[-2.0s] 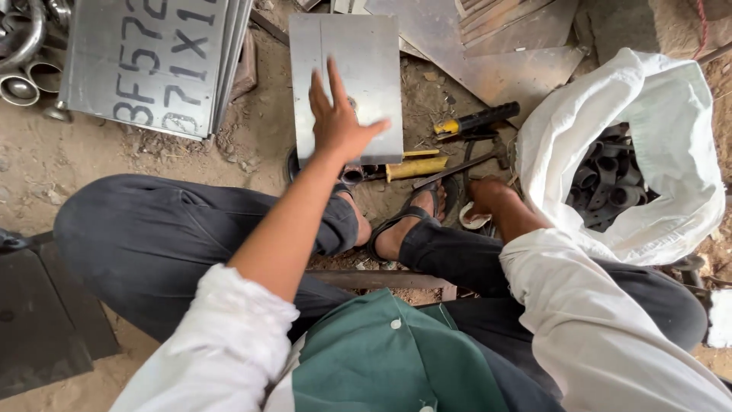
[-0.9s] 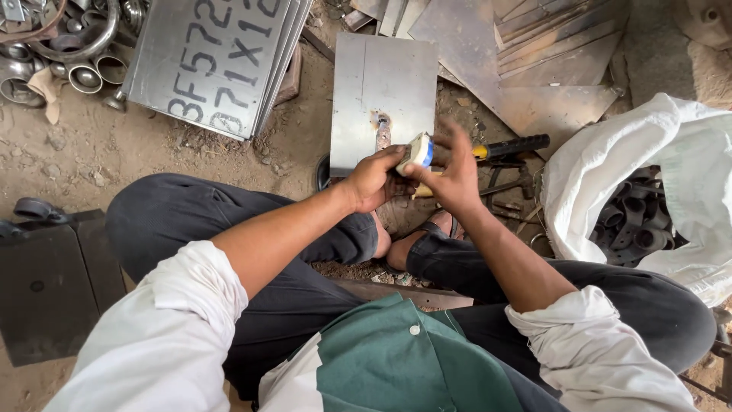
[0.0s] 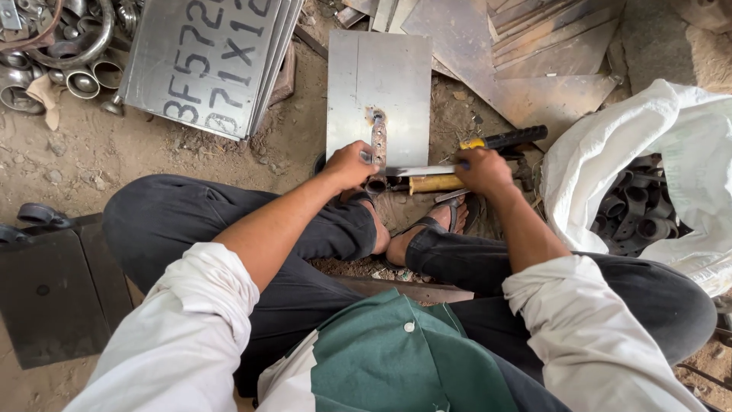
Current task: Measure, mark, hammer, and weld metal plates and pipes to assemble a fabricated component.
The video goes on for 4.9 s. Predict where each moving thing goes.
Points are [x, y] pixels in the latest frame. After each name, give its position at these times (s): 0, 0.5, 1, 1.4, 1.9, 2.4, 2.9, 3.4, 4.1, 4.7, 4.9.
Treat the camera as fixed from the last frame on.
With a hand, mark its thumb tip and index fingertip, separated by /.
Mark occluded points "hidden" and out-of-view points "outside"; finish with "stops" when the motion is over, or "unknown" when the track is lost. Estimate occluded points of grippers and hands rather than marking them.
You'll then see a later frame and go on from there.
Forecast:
blue and white tape measure: [461, 167] [442, 168] [439, 164] [436, 164] [439, 163] [439, 162] [439, 162] [437, 162] [364, 137] [308, 161] [298, 164]
left hand: [380, 167]/[374, 157] [381, 172]/[375, 162] [387, 163]/[384, 157] [386, 162]/[382, 161] [383, 160]/[381, 161] [382, 160]/[381, 160] [382, 160]/[380, 160] [381, 160]/[379, 159] [365, 156]/[367, 119] [327, 170]/[309, 159] [293, 165]/[295, 157]
right hand: [453, 168]/[456, 160] [439, 169]/[442, 162] [435, 167]/[437, 160] [432, 167]/[434, 157] [433, 164]/[441, 158] [435, 163]/[442, 159] [435, 163]/[441, 157] [433, 163]/[440, 157] [380, 124]/[373, 125] [325, 162]/[321, 165] [337, 166]/[328, 171]

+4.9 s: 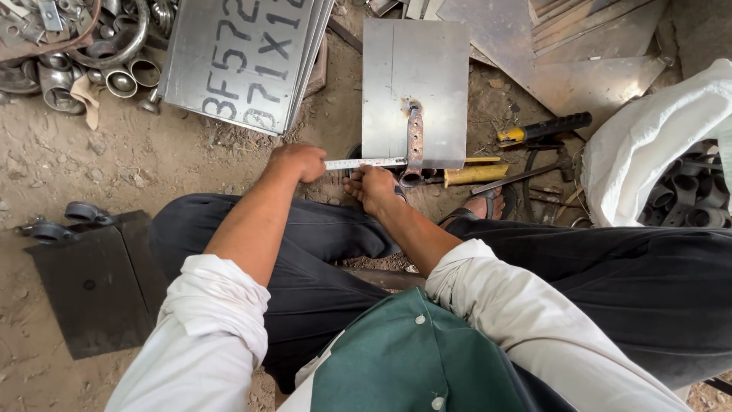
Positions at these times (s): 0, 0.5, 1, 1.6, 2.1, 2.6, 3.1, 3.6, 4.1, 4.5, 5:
blue and white tape measure: [325, 165] [323, 154] [321, 151] [323, 149] [334, 130] hidden hidden hidden hidden hidden hidden
metal-handled hammer: [522, 176] [522, 176] [522, 176] [522, 176] [511, 174] [523, 188] [435, 212] [423, 211] [424, 208] [438, 208] [444, 189]
steel plate with welded bracket: [415, 94] [415, 94] [415, 94] [415, 94] [415, 94] [401, 104] [403, 99] [399, 97] stops
left hand: [320, 166]/[323, 158] [318, 155]/[319, 152] [313, 156]/[320, 149] [316, 157]/[323, 148] [335, 131]/[331, 139] [366, 152]/[347, 151] [363, 143]/[349, 153] stops
right hand: [364, 165]/[356, 171] [348, 186]/[347, 197] [349, 189]/[351, 197] [352, 186]/[352, 191] [471, 171]/[491, 177] [498, 171]/[504, 180] [442, 212]/[427, 216] [422, 210]/[414, 222] [427, 209]/[419, 222] [437, 208]/[425, 220] [437, 205]/[427, 219]

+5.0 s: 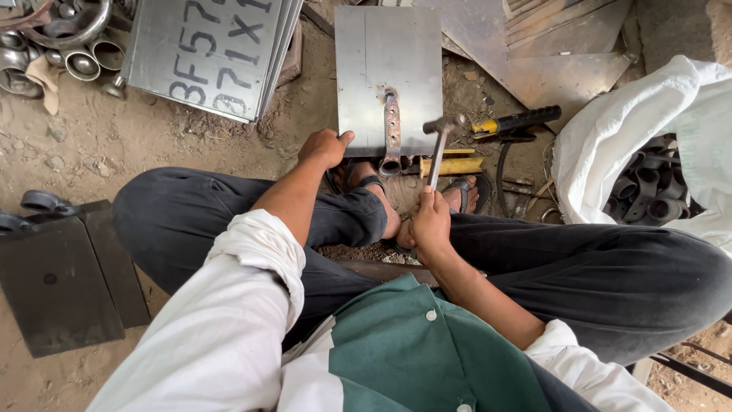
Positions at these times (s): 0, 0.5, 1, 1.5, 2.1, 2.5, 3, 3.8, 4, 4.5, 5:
blue and white tape measure: hidden hidden hidden hidden hidden [367, 171] [305, 147] [322, 138] stops
metal-handled hammer: [435, 172] [415, 184] [414, 196] [413, 195] [433, 207] [411, 200] stops
left hand: [351, 133]/[338, 144] [351, 134]/[337, 148] [352, 133]/[338, 146] [353, 138]/[339, 150] [357, 164]/[350, 154] [376, 195]/[376, 139] [295, 149]/[301, 148] [312, 138]/[318, 140] stops
right hand: [427, 189]/[418, 202] [417, 191]/[411, 206] [413, 202]/[406, 215] [412, 200]/[406, 211] [425, 217]/[431, 210] [379, 168]/[374, 165] [406, 144]/[404, 139] [413, 140]/[411, 138] stops

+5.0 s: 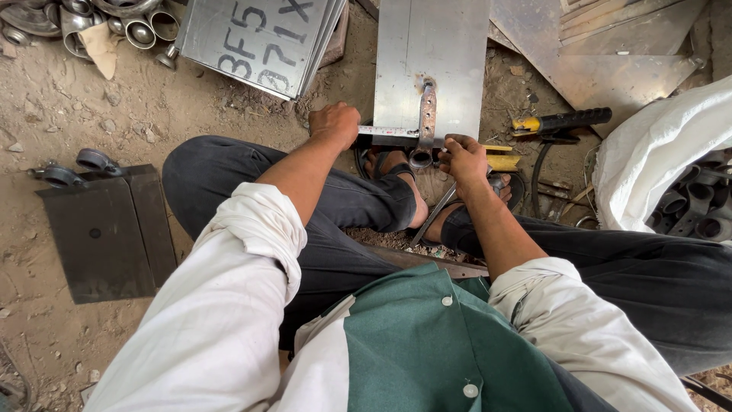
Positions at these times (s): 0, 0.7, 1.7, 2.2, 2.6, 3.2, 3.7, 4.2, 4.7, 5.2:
blue and white tape measure: [358, 129] [359, 129] [497, 132] [490, 150] [491, 152] [492, 151] [493, 149] [492, 151] [490, 152] [456, 141]
left hand: [347, 131]/[352, 132] [350, 131]/[352, 131] [428, 125]/[422, 125] [423, 154]/[419, 149] [425, 149]/[416, 143] [426, 147]/[416, 142] [427, 147]/[418, 143] [427, 148]/[417, 144] [427, 149]/[417, 145] [426, 124]/[410, 127]
right hand: [449, 141]/[446, 138] [450, 141]/[447, 138] [496, 132]/[496, 125] [490, 148]/[491, 147] [491, 148]/[491, 147] [490, 148]/[490, 146] [491, 147]/[491, 145] [491, 149]/[490, 148] [490, 149]/[489, 147] [490, 122]/[499, 115]

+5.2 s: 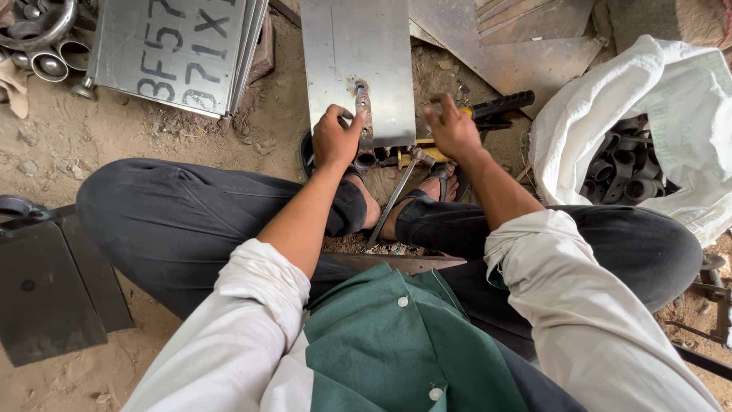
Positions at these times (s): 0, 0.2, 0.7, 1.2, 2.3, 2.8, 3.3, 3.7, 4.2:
blue and white tape measure: [398, 131] [382, 128] [311, 128] hidden hidden hidden hidden hidden [359, 156]
metal-handled hammer: [398, 191] [398, 191] [401, 199] [422, 188] [405, 178] [380, 185] [396, 181] [418, 178] [386, 193]
steel plate with welded bracket: [359, 73] [359, 73] [365, 78] [361, 76] [354, 68] [361, 66] [361, 62] [351, 68] [340, 66]
left hand: [366, 117]/[351, 123] [376, 97]/[377, 101] [326, 123]/[308, 113] [328, 129]/[312, 136] [329, 124]/[321, 136] [337, 125]/[326, 139] [334, 121]/[323, 136] [314, 120]/[301, 135] [360, 174]/[359, 113]
right hand: [428, 108]/[435, 100] [395, 98]/[392, 88] [400, 188]/[408, 174] [450, 155]/[437, 153] [405, 167]/[401, 170] [377, 176]/[370, 184] [392, 176]/[390, 182] [408, 184]/[419, 172] [370, 152]/[363, 146]

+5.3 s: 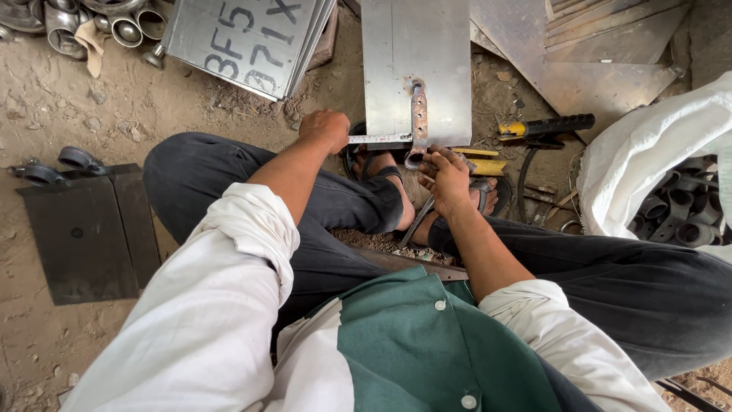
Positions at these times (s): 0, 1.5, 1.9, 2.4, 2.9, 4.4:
blue and white tape measure: [347, 140] [348, 137] [346, 136] [440, 137] [479, 147] [490, 142]
left hand: [337, 138]/[341, 141] [337, 140]/[338, 139] [333, 138]/[336, 140] [421, 123]/[425, 128] [418, 153]/[418, 141] [425, 141]/[422, 138]
right hand: [436, 155]/[432, 147] [434, 154]/[428, 147] [428, 156]/[423, 149] [430, 135]/[435, 110] [473, 150]/[479, 139] [489, 141]/[489, 138]

